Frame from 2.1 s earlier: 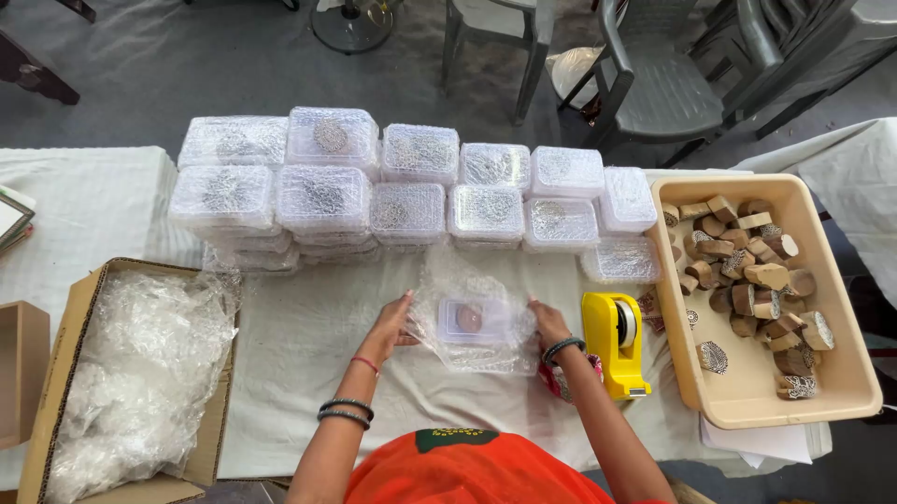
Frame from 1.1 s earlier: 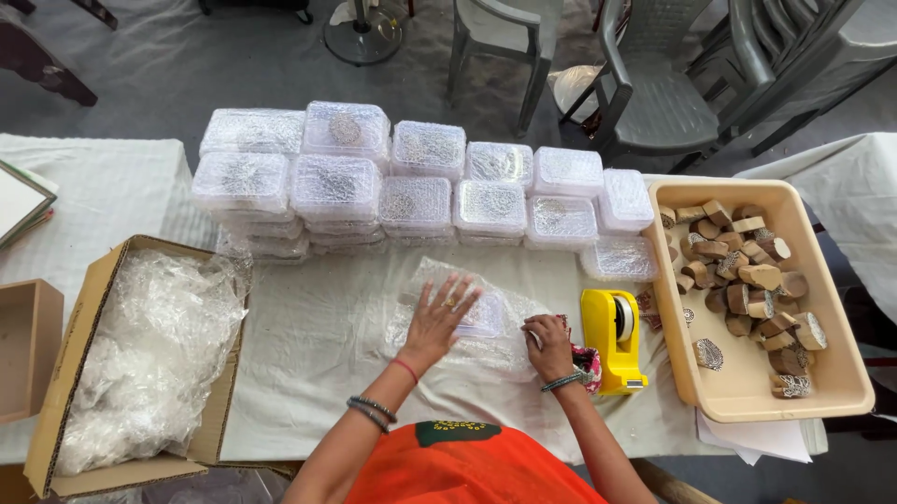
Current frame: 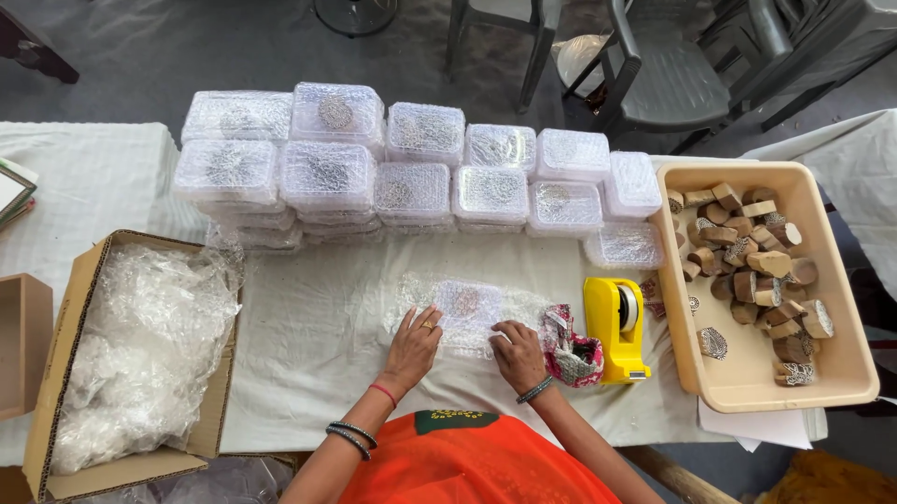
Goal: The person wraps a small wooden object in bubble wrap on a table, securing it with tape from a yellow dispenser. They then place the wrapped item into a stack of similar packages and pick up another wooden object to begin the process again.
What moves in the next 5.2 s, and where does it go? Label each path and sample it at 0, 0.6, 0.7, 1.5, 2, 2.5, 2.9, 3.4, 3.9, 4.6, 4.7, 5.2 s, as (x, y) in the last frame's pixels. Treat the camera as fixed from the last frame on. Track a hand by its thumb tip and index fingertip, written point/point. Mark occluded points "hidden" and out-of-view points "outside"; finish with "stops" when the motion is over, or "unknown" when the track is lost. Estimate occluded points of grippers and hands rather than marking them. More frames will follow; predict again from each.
left hand: (434, 337)/(437, 336) (430, 321)/(420, 311) (410, 303)/(394, 295) (418, 282)/(408, 249) (459, 332)/(459, 287) (446, 306)/(450, 294) (434, 301)/(441, 299) (412, 320)/(415, 318) (417, 325)/(421, 323) (453, 334)/(464, 314) (436, 330)/(462, 312) (441, 330)/(458, 310)
right hand: (495, 346)/(492, 339) (499, 329)/(502, 324) (509, 322)/(516, 313) (486, 334)/(501, 297) (505, 318)/(506, 304) (497, 324)/(495, 298) (517, 313)/(511, 310) (524, 343)/(510, 336) (512, 332)/(515, 330) (458, 316)/(463, 283) (461, 317)/(467, 285) (475, 362)/(467, 350)

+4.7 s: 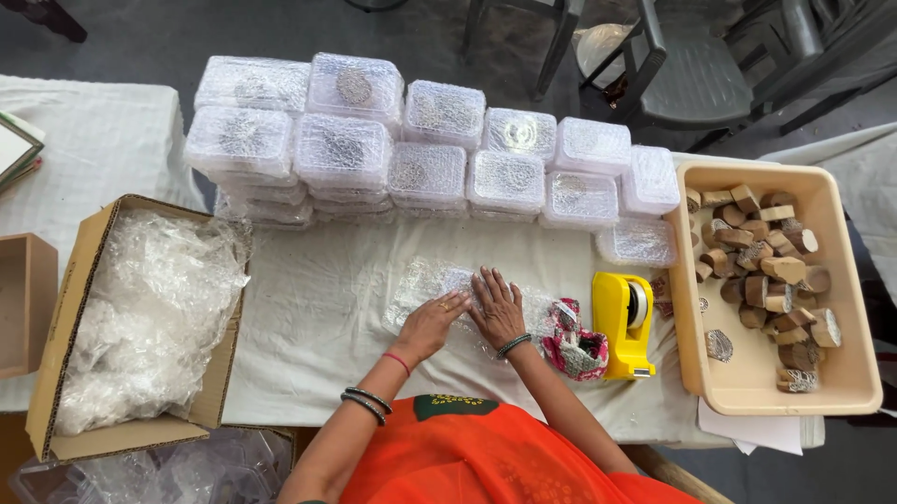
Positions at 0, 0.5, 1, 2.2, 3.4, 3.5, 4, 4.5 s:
left hand: (443, 318)/(469, 301) (447, 318)/(466, 299) (462, 310)/(466, 296) (466, 333)/(468, 299) (464, 300)/(467, 280) stops
right hand: (469, 306)/(476, 274) (480, 352)/(473, 339) (492, 294)/(496, 289) (489, 295)/(492, 281) (489, 292)/(496, 296) (490, 293)/(496, 296) (487, 300)/(495, 303) (477, 300)/(489, 296)

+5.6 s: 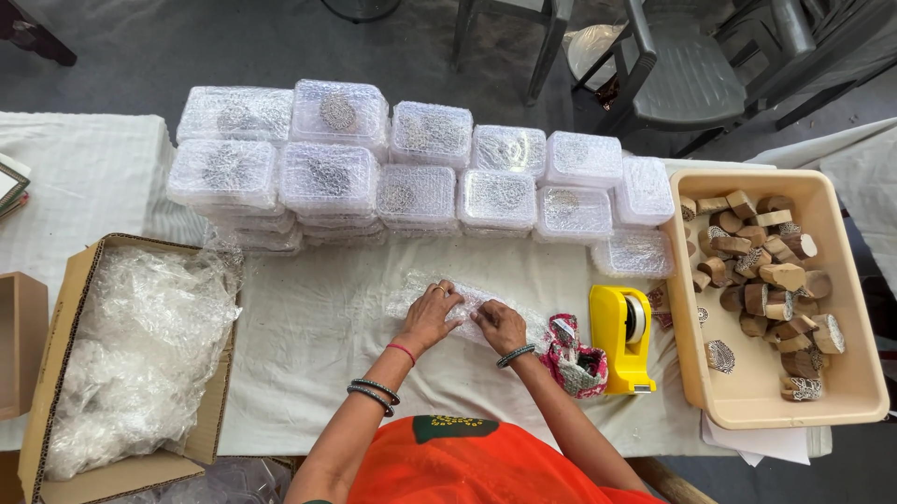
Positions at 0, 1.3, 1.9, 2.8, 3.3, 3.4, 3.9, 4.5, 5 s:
clear plastic box with wooden block inside: (469, 311) (478, 310) (492, 315) (458, 311) (455, 310) (456, 311) (459, 310) (455, 310) (452, 308)
sheet of bubble wrap: (467, 312) (478, 312) (492, 316) (460, 313) stops
left hand: (461, 324)/(460, 303) (464, 305)/(459, 299) (461, 311)/(455, 306) (441, 294)/(438, 282) (445, 329)/(443, 295) (445, 328)/(444, 299) (444, 323)/(438, 314) (441, 317)/(440, 309) (428, 301)/(424, 297)
right hand: (471, 314)/(482, 317) (518, 331)/(520, 317) (549, 312)/(557, 300) (467, 320)/(477, 289) (467, 320)/(476, 289) (466, 320)/(476, 289) (465, 319)/(473, 290) (464, 316)/(464, 305) (456, 309)/(467, 302)

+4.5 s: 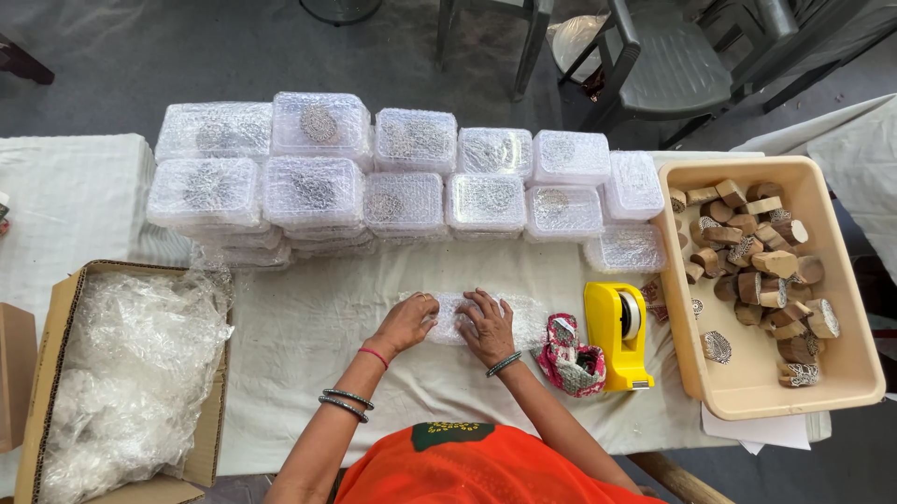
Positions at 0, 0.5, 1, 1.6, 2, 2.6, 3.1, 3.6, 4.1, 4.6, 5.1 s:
clear plastic box with wooden block inside: (448, 316) (445, 314) (450, 311) (460, 313) (466, 314) (460, 310) stops
strip of clear tape: hidden hidden hidden hidden hidden hidden (626, 345) (633, 376) (628, 370) (541, 351) (468, 316)
left hand: (435, 323)/(434, 316) (421, 308)/(417, 305) (457, 357)/(455, 322) (457, 347)/(457, 315) (451, 342)/(455, 310) stops
right hand: (458, 322)/(458, 311) (449, 315)/(460, 308) (462, 312)/(466, 296) (483, 309)/(489, 283) (506, 339)/(513, 309) (636, 343)/(634, 345) (627, 349)/(626, 350) (637, 380)/(636, 386) (629, 375)/(632, 378) (546, 352)/(548, 351) (469, 321)/(476, 322)

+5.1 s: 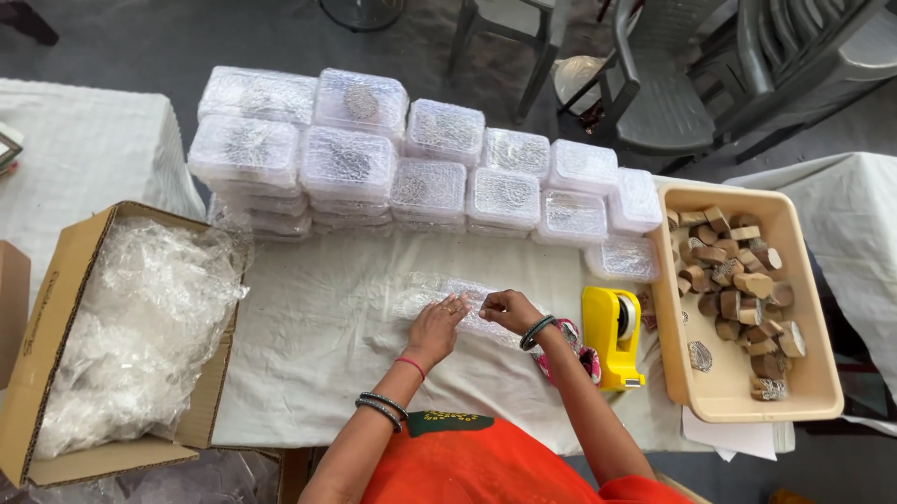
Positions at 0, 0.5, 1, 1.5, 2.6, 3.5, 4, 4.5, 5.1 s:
left hand: (453, 330)/(468, 306) (451, 332)/(469, 307) (468, 336)/(467, 300) (462, 340)/(466, 307) (496, 332)/(501, 303) (504, 319)/(507, 296) stops
right hand: (479, 313)/(484, 315) (479, 306)/(484, 305) (475, 306)/(480, 300) (504, 269)/(519, 266) (522, 313)/(527, 293) (509, 308)/(509, 290) (522, 342)/(525, 327) (506, 323)/(507, 318) (511, 318)/(522, 292)

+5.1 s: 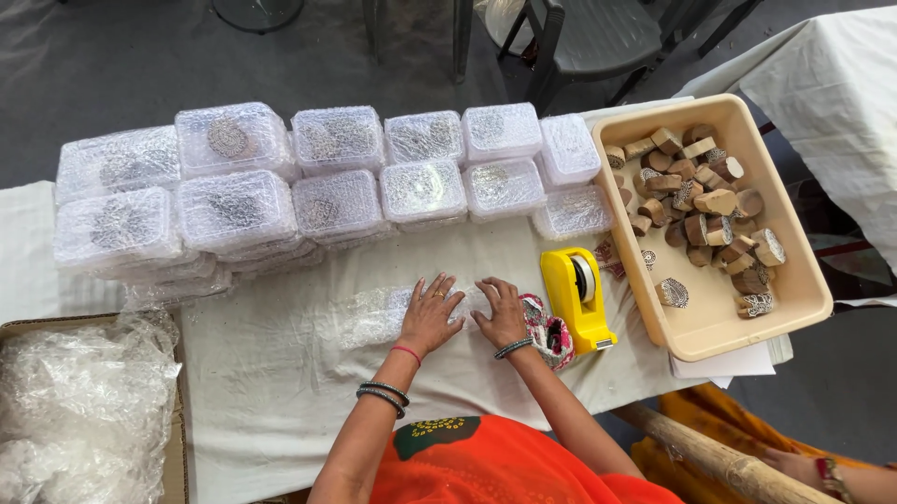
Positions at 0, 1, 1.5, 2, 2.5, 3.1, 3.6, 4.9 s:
left hand: (462, 319)/(461, 292) (465, 314)/(465, 283) (465, 324)/(463, 284) (465, 314)/(462, 282) (457, 323)/(447, 288) (441, 339)/(440, 310) (441, 318)/(425, 286) (444, 313)/(432, 311)
right hand: (472, 314)/(475, 285) (467, 337)/(474, 284) (469, 310)/(480, 274) (464, 306)/(477, 273) (466, 305)/(472, 276) (447, 313)/(454, 283) (461, 327)/(445, 286) (464, 305)/(451, 292)

